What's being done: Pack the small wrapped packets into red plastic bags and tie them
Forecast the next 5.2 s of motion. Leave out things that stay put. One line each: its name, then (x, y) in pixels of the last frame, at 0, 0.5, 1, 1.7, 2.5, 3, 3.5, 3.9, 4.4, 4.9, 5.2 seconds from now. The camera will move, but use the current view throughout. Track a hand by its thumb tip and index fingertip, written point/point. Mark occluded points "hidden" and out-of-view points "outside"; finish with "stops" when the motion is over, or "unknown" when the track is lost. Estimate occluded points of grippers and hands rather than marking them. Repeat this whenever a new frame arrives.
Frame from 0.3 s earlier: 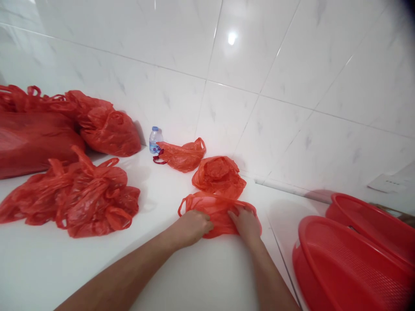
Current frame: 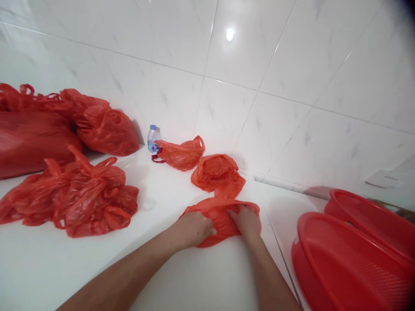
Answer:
red plastic bag: (220, 219) (215, 217) (214, 221) (214, 212) (207, 212) (210, 214) (212, 217) (210, 214) (216, 226) (215, 217) (213, 220)
left hand: (208, 231)/(204, 238) (195, 231)/(201, 218) (212, 225)/(213, 211) (213, 240)/(214, 243) (213, 245)/(220, 222) (214, 238)/(218, 220) (198, 204)/(205, 204) (198, 204)/(199, 195) (207, 240)/(215, 220) (218, 250)/(215, 237) (212, 251)/(212, 260)
right hand: (230, 209)/(237, 207) (221, 213)/(230, 212) (230, 205)/(230, 211) (233, 215)/(224, 206) (231, 208)/(231, 207) (258, 226)/(254, 222) (231, 217)/(227, 208) (221, 222)/(225, 210) (220, 219)/(228, 209) (220, 217)/(229, 209) (219, 215)/(227, 212)

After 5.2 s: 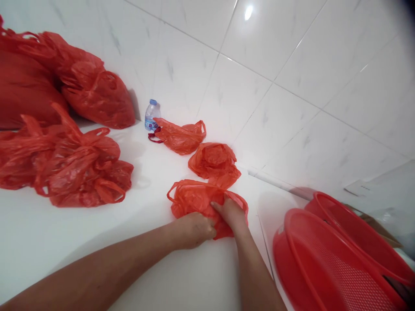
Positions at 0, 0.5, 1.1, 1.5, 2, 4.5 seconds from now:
red plastic bag: (207, 206) (206, 199) (204, 196) (204, 196) (200, 192) (205, 193)
red plastic colander basket: (359, 235) (359, 235) (359, 235) (359, 235) (359, 235) (301, 202)
left hand: (203, 233)/(203, 241) (205, 219)/(203, 226) (205, 221)/(204, 225) (206, 222)/(205, 226) (205, 218)/(203, 223) (206, 216)/(203, 219)
right hand: (213, 202)/(220, 200) (217, 202)/(221, 203) (214, 205)/(215, 199) (214, 206)/(215, 199) (221, 205)/(218, 202) (281, 196)/(285, 199)

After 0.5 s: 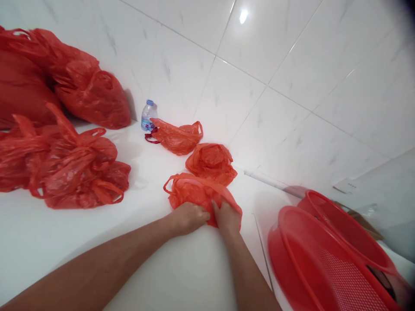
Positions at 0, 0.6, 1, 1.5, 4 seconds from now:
red plastic bag: (204, 199) (201, 196) (201, 196) (198, 192) (202, 193)
red plastic colander basket: (344, 231) (344, 231) (344, 231) (344, 231) (294, 200)
right hand: (215, 201)/(218, 202) (211, 205)/(212, 199) (211, 205)/(212, 199) (218, 204)/(215, 201) (275, 194)/(279, 197)

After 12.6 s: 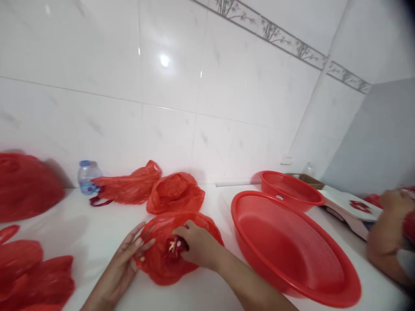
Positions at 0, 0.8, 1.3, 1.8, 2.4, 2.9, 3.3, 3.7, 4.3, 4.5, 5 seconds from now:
red plastic bag: (174, 247) (186, 244) (189, 241) stops
handful of dark red wrapped packets: (178, 247) (191, 248) stops
red packet with white label: hidden hidden (196, 227) (190, 233) (184, 231) (189, 236) (186, 238) (189, 237) (179, 232) stops
small red wrapped packet: hidden hidden hidden hidden hidden hidden hidden hidden (198, 239) (195, 235) (190, 236)
left hand: (147, 239)/(144, 222) (149, 237)/(149, 219) (172, 255)/(179, 246) (186, 229)/(185, 223) (186, 237)/(181, 227) (189, 241)/(187, 240) (185, 239)/(185, 238) (189, 240)/(185, 233) (179, 234)/(175, 231) (178, 233)/(173, 232) (180, 233)/(178, 227)
right hand: (184, 255)/(174, 236) (226, 230)/(225, 238) (198, 228)/(198, 231) (194, 238)/(190, 232) (192, 233)/(189, 236) (193, 233)/(192, 234) (193, 233)/(197, 239) (196, 227)/(199, 238) (196, 244)/(197, 239) (196, 244)/(194, 237) (191, 236)/(196, 233)

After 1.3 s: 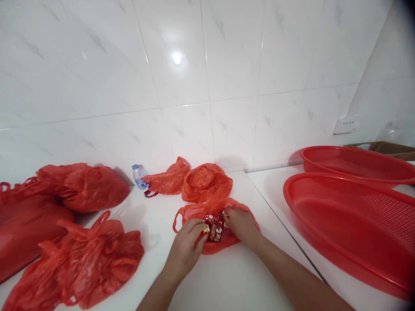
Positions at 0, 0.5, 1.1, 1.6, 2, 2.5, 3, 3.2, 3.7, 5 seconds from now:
red packet with white label: (225, 214) (218, 219) (212, 217) (217, 222) (215, 223) (217, 223) (208, 218) (206, 218) (209, 218) (201, 218)
small red wrapped packet: hidden hidden hidden hidden hidden hidden (227, 225) (224, 221) (217, 221) (206, 223)
left hand: (203, 237)/(208, 230) (213, 216)/(213, 211) (214, 223)/(209, 214) (217, 227)/(217, 225) (213, 224)/(214, 223) (217, 225)/(214, 219) (208, 220)/(205, 217) (207, 219)/(203, 218) (208, 219)/(207, 213) (208, 220)/(202, 213)
right hand: (227, 214)/(228, 217) (223, 224)/(218, 218) (219, 219)/(217, 222) (220, 219)/(220, 220) (220, 219)/(224, 225) (222, 214)/(226, 224) (226, 229)/(227, 225) (226, 229)/(224, 223) (218, 222)/(223, 219) (225, 221)/(220, 216)

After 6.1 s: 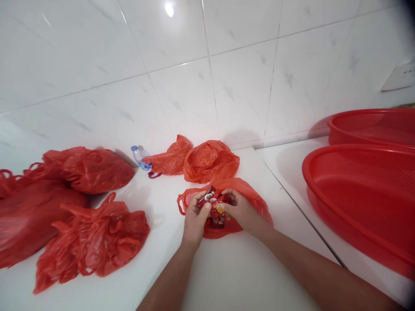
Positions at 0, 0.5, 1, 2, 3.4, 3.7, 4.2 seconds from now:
handful of dark red wrapped packets: (217, 221) (217, 221) (218, 216) (220, 207) (211, 207) (211, 207) (202, 200)
red packet with white label: (207, 196) (201, 197) (200, 196) (203, 195) (202, 196) (205, 198) (193, 195)
red and gold wrapped packet: (220, 206) (212, 202) (211, 204) (210, 199) hidden hidden hidden
left hand: (210, 202)/(208, 192) (210, 202)/(200, 190) (208, 201)/(198, 189) (208, 201)/(204, 188) (201, 197)/(203, 191) (211, 204)/(206, 190) (199, 198)/(190, 187)
right hand: (221, 205)/(222, 198) (222, 208)/(221, 208) unknown

